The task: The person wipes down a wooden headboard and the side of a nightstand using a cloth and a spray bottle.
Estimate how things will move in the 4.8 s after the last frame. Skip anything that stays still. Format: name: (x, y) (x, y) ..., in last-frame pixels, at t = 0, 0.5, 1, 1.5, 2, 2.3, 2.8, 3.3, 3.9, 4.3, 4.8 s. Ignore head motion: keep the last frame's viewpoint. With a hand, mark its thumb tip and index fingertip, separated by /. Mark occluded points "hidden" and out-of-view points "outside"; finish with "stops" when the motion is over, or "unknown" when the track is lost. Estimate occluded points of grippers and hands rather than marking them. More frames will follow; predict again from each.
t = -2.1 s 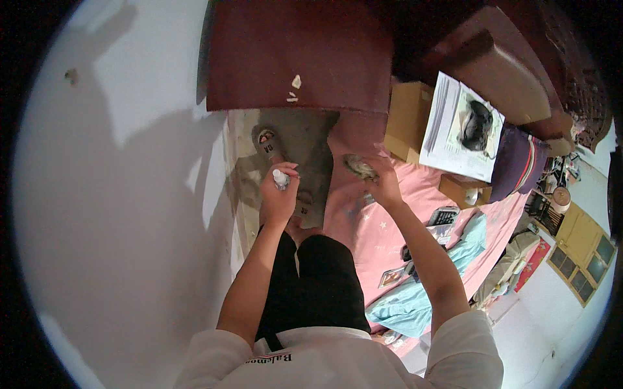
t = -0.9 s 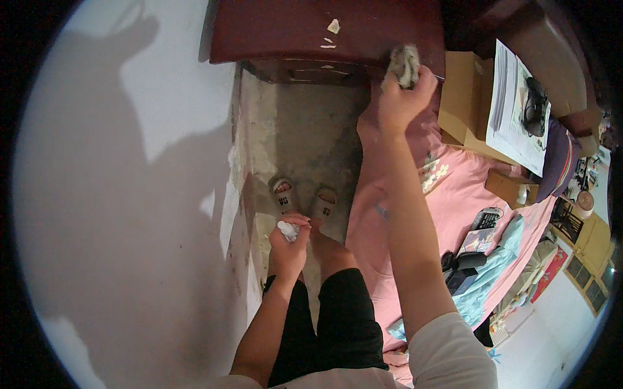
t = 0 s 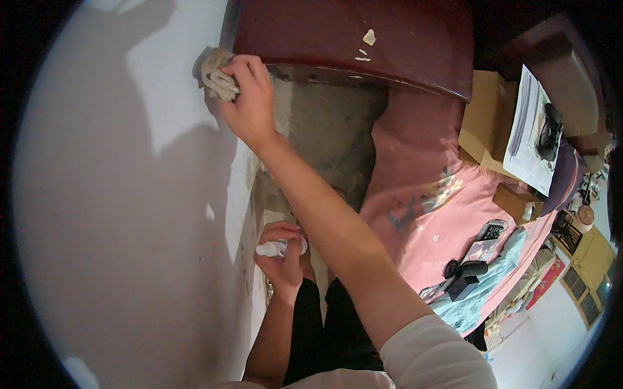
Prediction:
small clear spray bottle: (279, 248) (307, 164) (337, 132) (334, 137) (335, 129) (336, 124) (337, 114) (364, 121) (355, 124) (349, 125) (302, 118)
beige cleaning cloth: (220, 75) (386, 152) (412, 148) (428, 159) (429, 160) (429, 159) (425, 155) (425, 155) (424, 157) (425, 153) (430, 99)
left hand: (297, 237)/(291, 238) (325, 150)/(322, 148) (355, 127)/(347, 133) (331, 122)/(337, 137) (338, 94)/(337, 103) (337, 98)/(344, 111) (320, 96)/(334, 107) (361, 103)/(365, 116) (371, 101)/(366, 117) (351, 101)/(352, 122) (278, 95)/(303, 110)
right hand: (231, 94)/(229, 74) (387, 160)/(392, 146) (409, 156)/(416, 144) (423, 164)/(433, 151) (424, 167)/(435, 151) (424, 166)/(435, 151) (421, 162)/(429, 148) (422, 161)/(429, 149) (420, 162)/(428, 149) (423, 158)/(432, 145) (423, 100)/(441, 100)

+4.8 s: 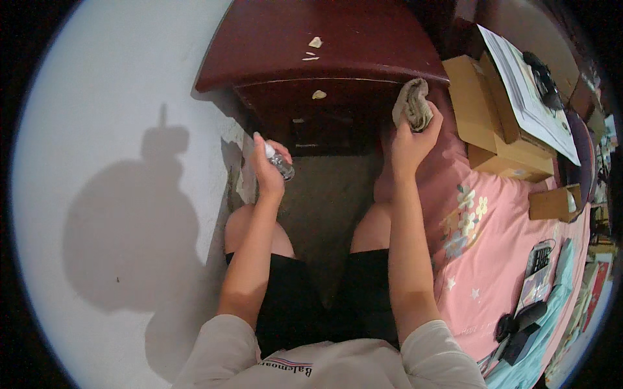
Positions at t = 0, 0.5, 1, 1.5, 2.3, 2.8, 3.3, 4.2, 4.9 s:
small clear spray bottle: (280, 163) (259, 175) (238, 185) (261, 171) (262, 159) (245, 172) (243, 168) (270, 161) (259, 176)
beige cleaning cloth: (413, 105) (311, 103) (233, 116) (293, 98) (386, 104) (254, 109) (286, 108) (422, 108) (384, 125)
left hand: (252, 136)/(281, 154) (223, 164)/(262, 170) (199, 181)/(240, 181) (228, 158)/(262, 167) (231, 143)/(261, 152) (203, 174)/(245, 169) (202, 168)/(238, 161) (230, 153)/(269, 155) (220, 173)/(265, 171)
right hand: (406, 109)/(424, 100) (306, 116)/(314, 99) (243, 130)/(235, 115) (296, 113)/(302, 96) (373, 109)/(388, 105) (254, 124)/(254, 109) (291, 122)/(292, 106) (415, 111)/(427, 100) (382, 122)/(392, 119)

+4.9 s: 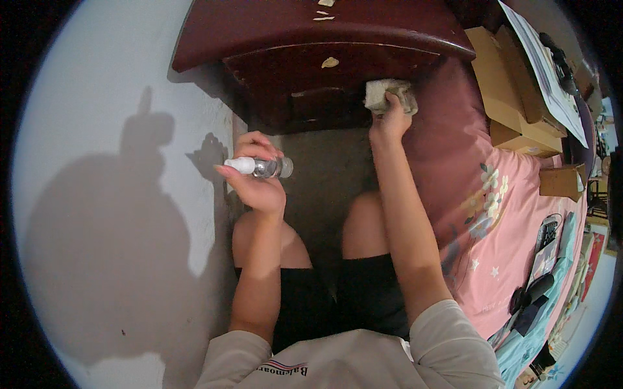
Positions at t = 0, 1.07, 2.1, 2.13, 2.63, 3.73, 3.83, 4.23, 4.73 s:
small clear spray bottle: (261, 167) (237, 174) (263, 54) (254, 40) outside hidden hidden hidden hidden
beige cleaning cloth: (390, 96) (279, 101) (386, 95) (386, 94) (383, 94) (364, 130) (361, 128) (386, 103) (372, 119)
left hand: (212, 171)/(266, 160) (188, 186)/(240, 166) (285, 15)/(292, 10) outside outside outside outside outside outside
right hand: (389, 93)/(398, 89) (281, 97)/(297, 87) (385, 93)/(399, 86) (385, 92)/(398, 86) (383, 93)/(393, 87) (362, 128)/(372, 127) (362, 125)/(373, 122) (385, 98)/(394, 94) (370, 115)/(382, 111)

